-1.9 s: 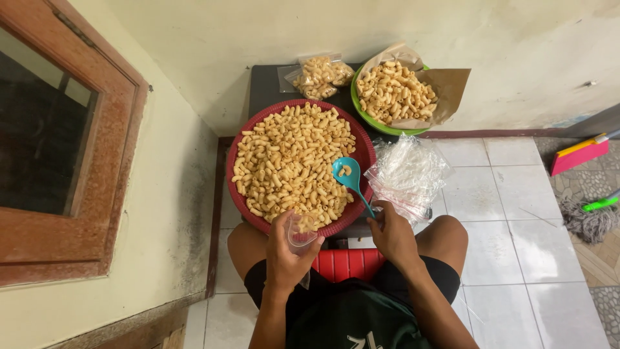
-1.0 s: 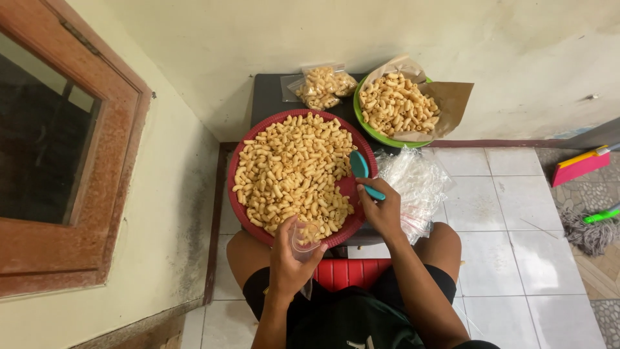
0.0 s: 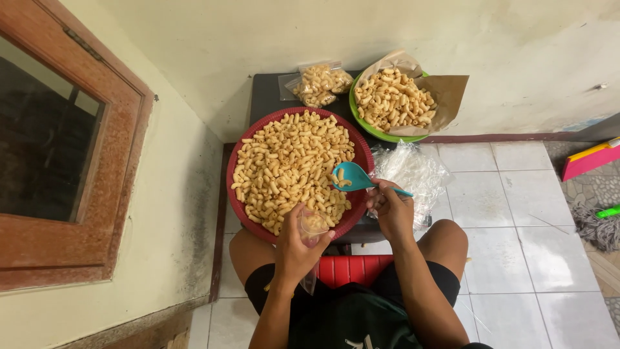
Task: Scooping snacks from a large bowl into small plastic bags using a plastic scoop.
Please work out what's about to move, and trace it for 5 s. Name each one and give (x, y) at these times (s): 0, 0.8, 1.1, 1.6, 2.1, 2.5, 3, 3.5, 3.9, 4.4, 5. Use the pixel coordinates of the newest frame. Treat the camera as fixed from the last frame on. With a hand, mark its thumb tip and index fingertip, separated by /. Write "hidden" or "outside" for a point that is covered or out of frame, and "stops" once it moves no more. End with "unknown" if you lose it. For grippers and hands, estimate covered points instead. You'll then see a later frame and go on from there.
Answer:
teal plastic scoop: (363, 180) (368, 187) (365, 177) (350, 183) (358, 182) (352, 201) (365, 180) (348, 185) (358, 180) (345, 199) (365, 195)
small clear plastic bag with cup funnel: (312, 229) (321, 217) (305, 227) (293, 230) (303, 226) (314, 219) (306, 226) (302, 227) (304, 226) (310, 223) (298, 225)
left hand: (334, 235)/(303, 204) (340, 224)/(311, 195) (324, 227)/(299, 202) (312, 228)/(289, 204) (325, 227)/(299, 203) (336, 226)/(307, 201) (328, 230)/(301, 203) (324, 230)/(297, 205) (327, 230)/(299, 204) (332, 229)/(300, 202) (321, 225)/(293, 202)
right hand: (381, 185)/(373, 181) (387, 204)/(377, 199) (365, 190)/(360, 184) (357, 190)/(350, 187) (376, 186)/(367, 182) (366, 220)/(359, 217) (370, 190)/(365, 185) (357, 191)/(350, 187) (372, 187)/(365, 181) (360, 226)/(352, 222) (377, 202)/(370, 203)

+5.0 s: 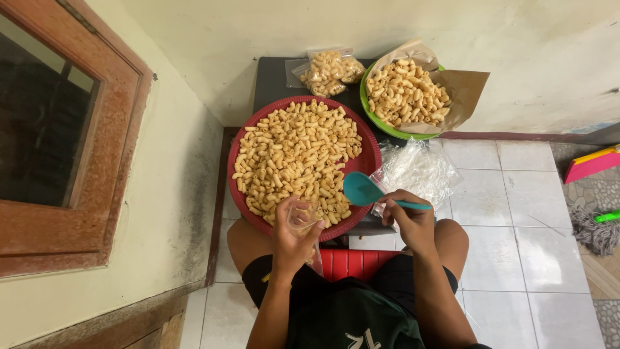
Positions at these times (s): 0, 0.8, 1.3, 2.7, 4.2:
teal plastic scoop: (374, 194) (369, 190) (376, 187) (367, 204) (361, 192)
small clear plastic bag with cup funnel: (301, 221) (300, 222) (307, 226) (319, 226) (302, 218)
left hand: (325, 222)/(297, 197) (323, 224)/(296, 200) (331, 230)/(301, 203) (340, 232)/(312, 202) (325, 222)/(297, 195)
right hand: (385, 203)/(378, 203) (383, 191)/(374, 191) (396, 195)/(385, 192) (379, 228)/(371, 224) (372, 195)/(364, 194)

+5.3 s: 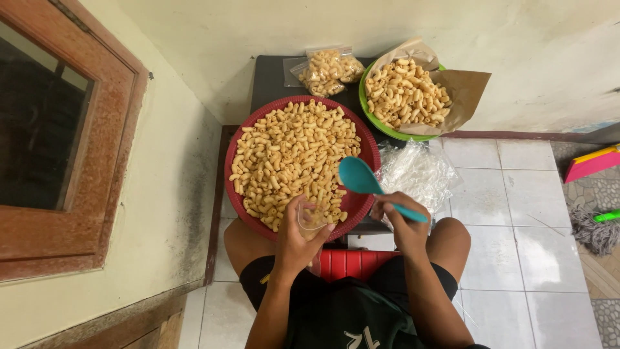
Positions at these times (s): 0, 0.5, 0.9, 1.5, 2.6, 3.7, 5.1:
teal plastic scoop: (371, 186) (353, 187) (369, 182) (355, 202) (367, 195) (368, 190) (356, 195)
right hand: (380, 204)/(373, 199) (362, 194)/(356, 191) (386, 189)/(377, 185) (370, 224)/(361, 220) (372, 201)/(366, 201) (384, 208)/(376, 204) (370, 198)/(362, 195)

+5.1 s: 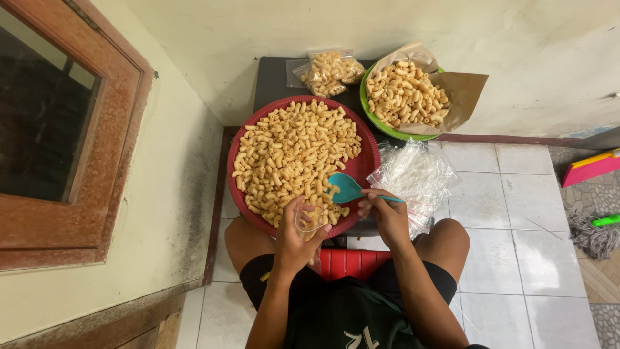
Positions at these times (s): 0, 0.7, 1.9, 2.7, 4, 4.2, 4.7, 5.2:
right hand: (370, 195)/(362, 192) (379, 193)/(369, 188) (362, 197)/(356, 192) (376, 205)/(370, 199) (357, 206)/(350, 202) (362, 199)/(354, 195) (377, 195)/(368, 191) (375, 216)/(367, 212)

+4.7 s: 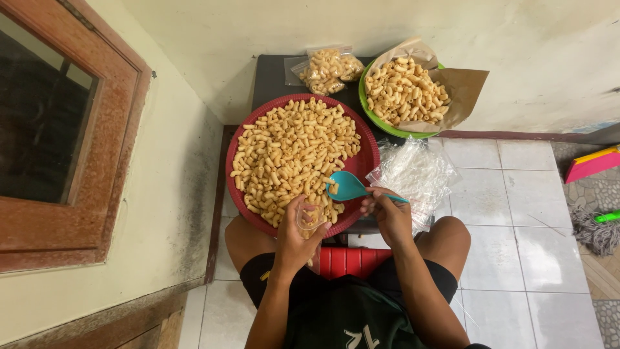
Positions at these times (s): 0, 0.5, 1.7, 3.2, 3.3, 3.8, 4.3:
teal plastic scoop: (358, 190) (359, 195) (363, 206) (362, 187) (362, 188) (361, 189) (355, 205)
right hand: (375, 193)/(367, 189) (373, 215)/(366, 211) (368, 197)/(365, 210) (377, 192)/(367, 189) (379, 191)/(367, 189) (380, 191)/(368, 189) (366, 229)/(356, 225)

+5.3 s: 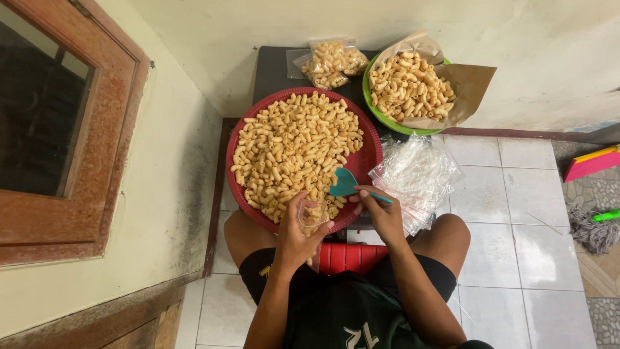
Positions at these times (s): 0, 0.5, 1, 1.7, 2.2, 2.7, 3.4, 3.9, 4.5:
teal plastic scoop: (353, 186) (366, 182) (354, 202) (363, 194) (358, 185) (360, 177) (366, 189) (366, 188) (353, 193)
left hand: (334, 225)/(306, 193) (337, 224)/(310, 193) (338, 224)/(310, 193) (336, 224)/(309, 193) (334, 223)/(308, 193) (334, 223)/(308, 194) (339, 225)/(311, 193) (337, 224)/(312, 194) (322, 219)/(303, 195)
right hand: (362, 192)/(354, 188) (381, 191)/(372, 188) (367, 224)/(358, 221) (365, 200)/(361, 199) (369, 191)/(360, 186) (371, 189)/(364, 180) (386, 208)/(376, 203) (378, 208)/(369, 204) (362, 196)/(354, 194)

